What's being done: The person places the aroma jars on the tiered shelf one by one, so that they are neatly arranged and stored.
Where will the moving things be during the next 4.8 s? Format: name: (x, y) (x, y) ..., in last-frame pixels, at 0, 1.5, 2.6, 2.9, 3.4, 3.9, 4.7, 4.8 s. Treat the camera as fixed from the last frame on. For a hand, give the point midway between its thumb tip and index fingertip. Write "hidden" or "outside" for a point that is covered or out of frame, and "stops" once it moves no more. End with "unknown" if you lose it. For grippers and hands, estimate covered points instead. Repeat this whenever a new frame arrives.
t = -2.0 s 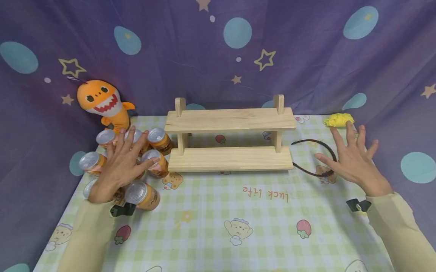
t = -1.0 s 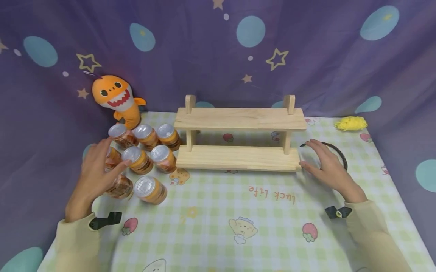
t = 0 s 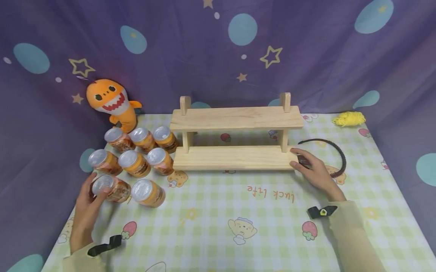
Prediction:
orange aroma jar with silver lid: (112, 189) (110, 188) (118, 147) (137, 137) (171, 126) (202, 118) (234, 109) (239, 108)
left hand: (97, 179) (98, 183) (108, 139) (128, 129) (165, 117) (197, 109) (232, 100) (238, 99)

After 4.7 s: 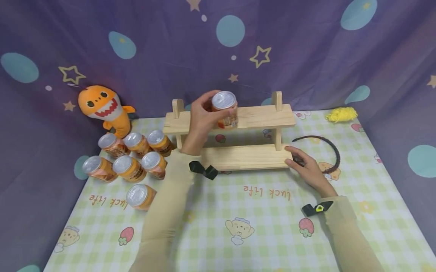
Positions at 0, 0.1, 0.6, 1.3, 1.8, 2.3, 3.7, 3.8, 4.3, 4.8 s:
orange aroma jar with silver lid: (225, 110) (231, 109) (249, 104) (261, 102) (267, 102) stops
left hand: (223, 102) (229, 100) (248, 95) (261, 93) (266, 92) (248, 91) (151, 143) (145, 148) (121, 169) (126, 185)

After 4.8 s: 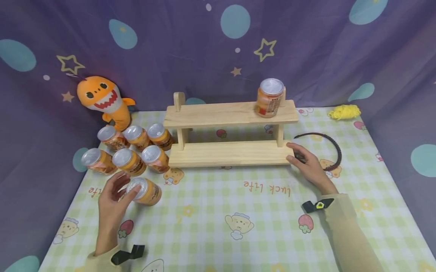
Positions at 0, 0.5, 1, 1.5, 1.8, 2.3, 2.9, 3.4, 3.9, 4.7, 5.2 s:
orange aroma jar with silver lid: (145, 192) (145, 191) (144, 191) (142, 187) (144, 181) (149, 169) (169, 149) (189, 133) (203, 120) (224, 103) (234, 99)
left hand: (126, 179) (136, 185) (137, 187) (134, 181) (137, 175) (143, 162) (165, 142) (186, 126) (202, 111) (223, 93) (234, 88)

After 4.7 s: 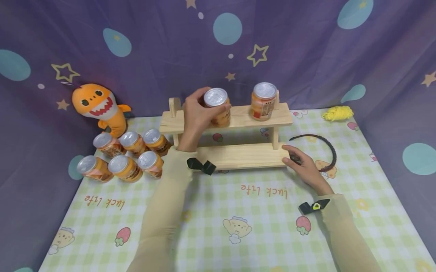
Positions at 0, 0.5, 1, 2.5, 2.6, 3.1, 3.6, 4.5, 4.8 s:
orange aroma jar with silver lid: (218, 107) (229, 103) stops
left hand: (218, 98) (228, 92) (231, 92) (155, 116) (148, 119) (106, 137) (78, 148) (83, 164) (85, 164)

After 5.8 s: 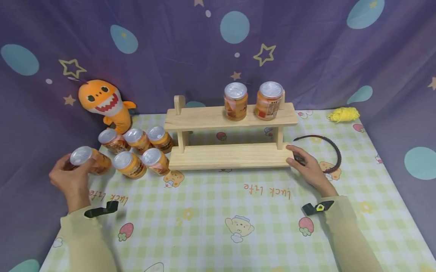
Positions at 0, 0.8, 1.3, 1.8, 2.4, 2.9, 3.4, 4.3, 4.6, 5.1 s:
orange aroma jar with silver lid: (91, 160) (100, 140) (123, 127) (149, 118) (178, 111) (198, 107) (207, 105) stops
left hand: (80, 155) (90, 133) (114, 119) (142, 110) (172, 102) (193, 98) (202, 96) (174, 87) (151, 93) (108, 115)

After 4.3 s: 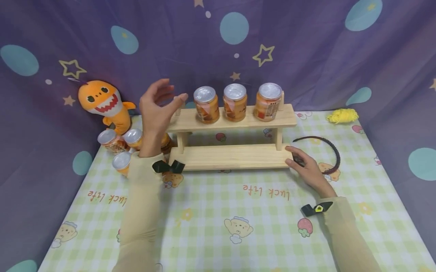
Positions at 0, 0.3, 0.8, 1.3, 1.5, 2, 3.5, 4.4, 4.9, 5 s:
orange aroma jar with silver lid: (123, 164) (123, 164) (123, 164) (123, 164) (123, 164) (127, 165) (123, 164) (114, 152) (126, 139) (128, 135)
left hand: (173, 88) (151, 94) (108, 115) (100, 141) (105, 148) (117, 157) (115, 159) (109, 144) (120, 130) (123, 127)

